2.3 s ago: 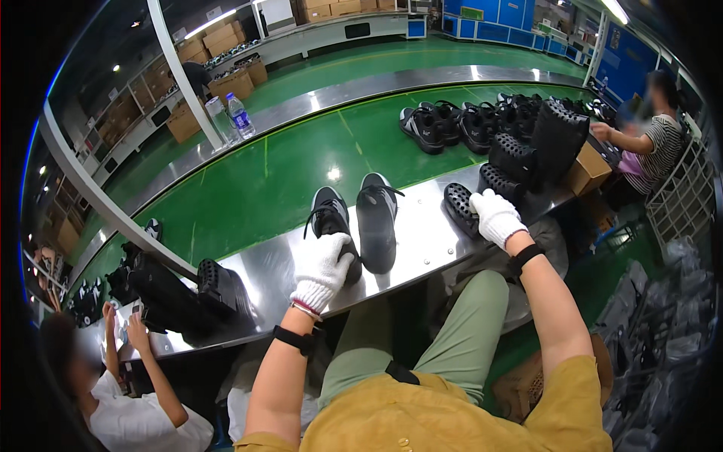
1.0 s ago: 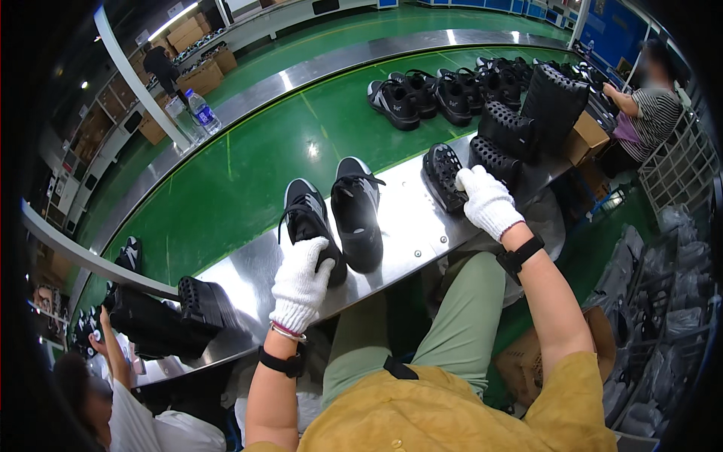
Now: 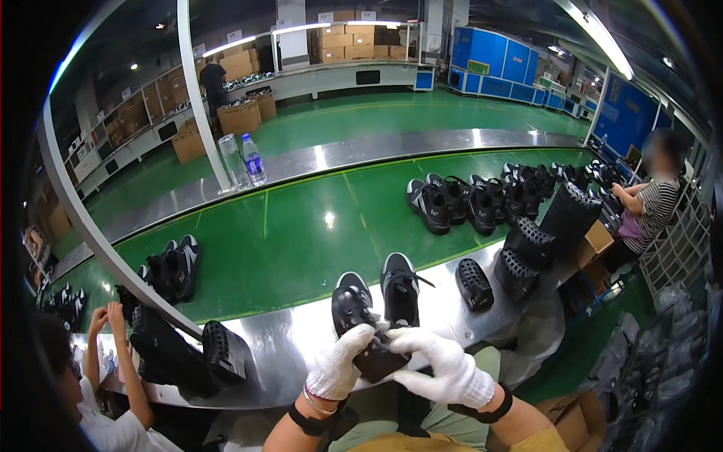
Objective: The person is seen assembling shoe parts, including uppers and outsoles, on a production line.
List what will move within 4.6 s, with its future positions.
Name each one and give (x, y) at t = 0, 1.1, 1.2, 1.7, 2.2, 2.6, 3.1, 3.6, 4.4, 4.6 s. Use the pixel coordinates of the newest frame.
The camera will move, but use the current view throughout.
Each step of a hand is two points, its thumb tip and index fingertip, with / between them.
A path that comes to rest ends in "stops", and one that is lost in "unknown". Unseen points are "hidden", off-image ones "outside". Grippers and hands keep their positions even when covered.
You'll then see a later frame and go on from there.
black and grey sneaker: (400, 294) (404, 315) (404, 317) (407, 325) (409, 319) (409, 319) (406, 323) (403, 321) (399, 305) (399, 305)
black perforated shoe insert: (378, 353) (406, 316) (410, 320) hidden hidden hidden hidden hidden hidden hidden
stack of black shoe inserts: (226, 353) (226, 353) (226, 353) (226, 353) (226, 353) (226, 353) (226, 353) (226, 353) (219, 349) (246, 348)
left hand: (368, 331)/(367, 307) (397, 306)/(402, 294) (394, 308)/(402, 296) (402, 292)/(403, 299) (406, 348)/(398, 327) (398, 335)/(406, 323) (381, 335)/(387, 324) (383, 329)/(378, 320) (242, 357)/(210, 346) (277, 365)/(240, 351)
right hand: (400, 380)/(394, 350) (400, 331)/(412, 302) (413, 328)/(426, 301) (407, 327)/(404, 312) (433, 344)/(432, 332) (420, 348)/(417, 336) (429, 320)/(423, 315) (416, 350)/(416, 339) (405, 315)/(396, 297) (306, 378)/(295, 361)

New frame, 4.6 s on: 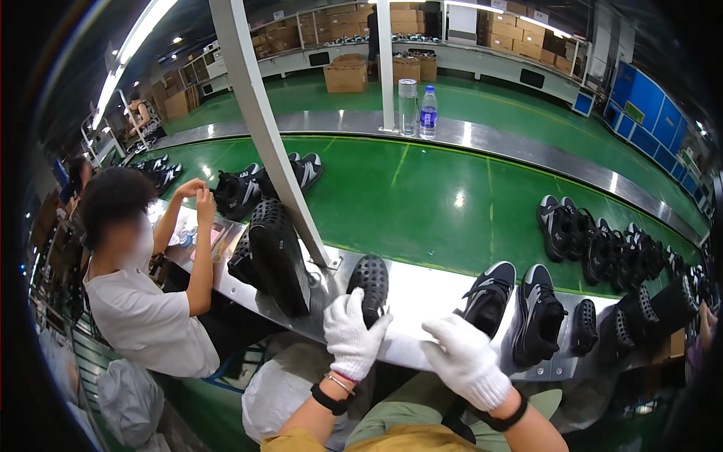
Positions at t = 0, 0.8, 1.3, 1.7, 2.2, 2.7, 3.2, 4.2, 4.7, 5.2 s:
stack of black shoe inserts: (367, 289) (382, 295) (386, 297) (383, 301) (367, 294) (332, 284) stops
stack of black shoe inserts: (272, 232) (272, 232) (272, 232) (272, 232) (272, 232) (270, 236) (251, 250) (389, 310) (386, 308) (382, 306)
black perforated shoe insert: hidden hidden hidden hidden hidden hidden hidden (391, 299) (424, 323) (499, 372)
left hand: (388, 318)/(359, 290) (366, 316)/(360, 300) (369, 311)/(362, 291) (372, 319)/(354, 293) (315, 306)/(257, 292) (297, 259)/(237, 247) (278, 283)/(202, 283) (394, 354)/(351, 327) (392, 316)/(411, 303) (462, 364)/(457, 333)
right hand: (426, 347)/(425, 326) (395, 331)/(394, 306) (388, 343)/(396, 322) (394, 345)/(408, 326) (368, 330)/(377, 294) (344, 315)/(343, 277) (363, 320)/(377, 284) (396, 337)/(404, 318) (461, 369)/(460, 332) (495, 402)/(514, 367)

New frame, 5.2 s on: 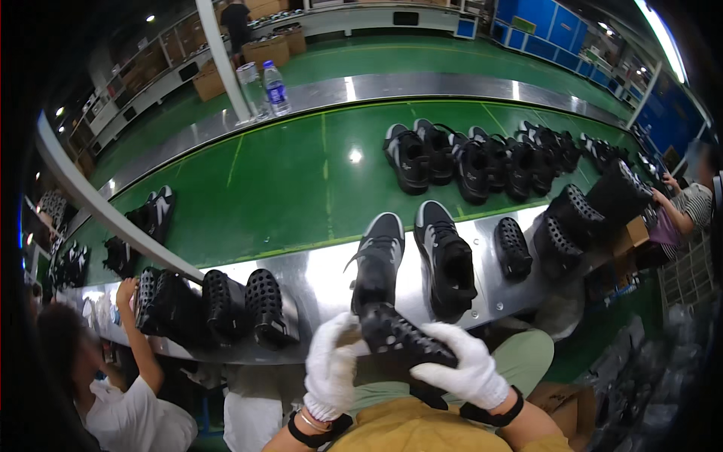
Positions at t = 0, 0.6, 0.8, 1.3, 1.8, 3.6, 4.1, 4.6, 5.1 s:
black and grey sneaker: (378, 263) (378, 263) (378, 263) (364, 270) (367, 276) (364, 290) (374, 294) (394, 270) (253, 203)
black and grey sneaker: (445, 260) (445, 260) (445, 260) (445, 260) (445, 260) (445, 260) (445, 260) (437, 249) (287, 176)
black perforated shoe insert: (404, 341) (376, 373) (384, 366) (443, 305) (437, 310) hidden hidden hidden hidden
left hand: (348, 351)/(343, 312) (336, 339)/(330, 312) (335, 335)/(328, 314) (398, 315)/(390, 309) (380, 289)/(374, 270) (351, 320)/(339, 300) (371, 341)/(369, 320) (396, 299)/(380, 277) (345, 330)/(334, 317)
right hand: (414, 374)/(424, 328) (393, 403)/(401, 358) (401, 395)/(406, 348) (453, 328)/(461, 295) (448, 322)/(453, 294) (394, 287)/(387, 276) (403, 290)/(397, 277) (420, 345)/(411, 313) (273, 220)/(277, 206)

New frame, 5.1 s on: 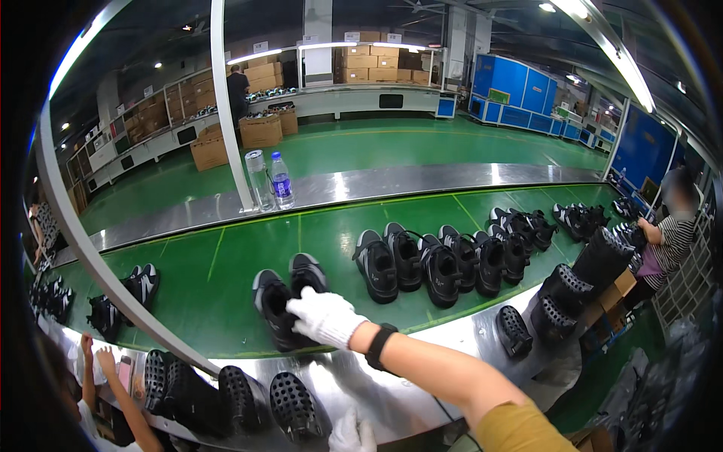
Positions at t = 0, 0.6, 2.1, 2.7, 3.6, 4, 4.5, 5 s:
black and grey sneaker: (277, 310) (238, 312) stops
black and grey sneaker: (308, 285) (269, 294) stops
black and grey sneaker: (376, 266) (374, 291) (381, 369) stops
black and grey sneaker: (404, 255) (406, 267) (443, 352) (431, 368) (427, 380) (421, 378) (424, 353) (433, 357)
black perforated shoe insert: hidden hidden (453, 404) (474, 382) hidden hidden hidden hidden
left hand: (366, 423)/(355, 411) (362, 423)/(354, 411) (431, 376)/(419, 364) (435, 359)/(424, 355) (417, 393)/(419, 379) (414, 393)/(416, 379) (328, 429)/(289, 407) (285, 443)/(253, 418)
right hand: (295, 325)/(298, 311) (380, 304)/(383, 296) (441, 421)/(461, 388) (469, 391)/(474, 368) (457, 366)/(451, 365) (446, 394)/(447, 389) (434, 378)/(430, 365) (312, 450)/(311, 428)

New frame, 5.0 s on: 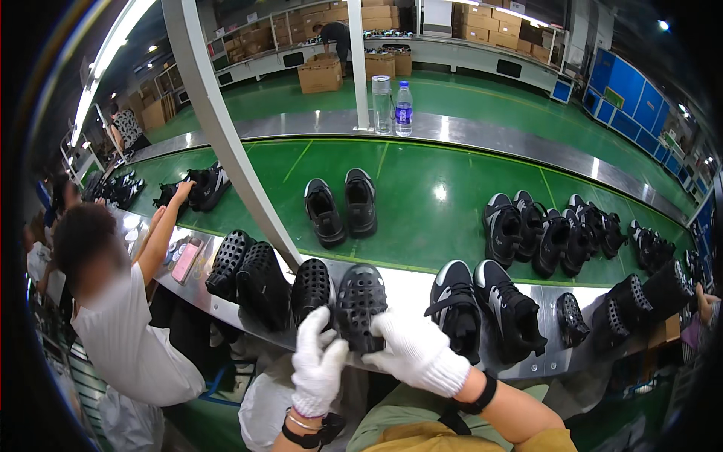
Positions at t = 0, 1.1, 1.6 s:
black perforated shoe insert: (361, 306) (495, 360) (470, 338)
left hand: (342, 346)/(322, 312) (474, 330)/(470, 321) (465, 316)/(467, 306)
right hand: (368, 359)/(378, 336) (498, 353)/(506, 341) (460, 348)/(473, 319)

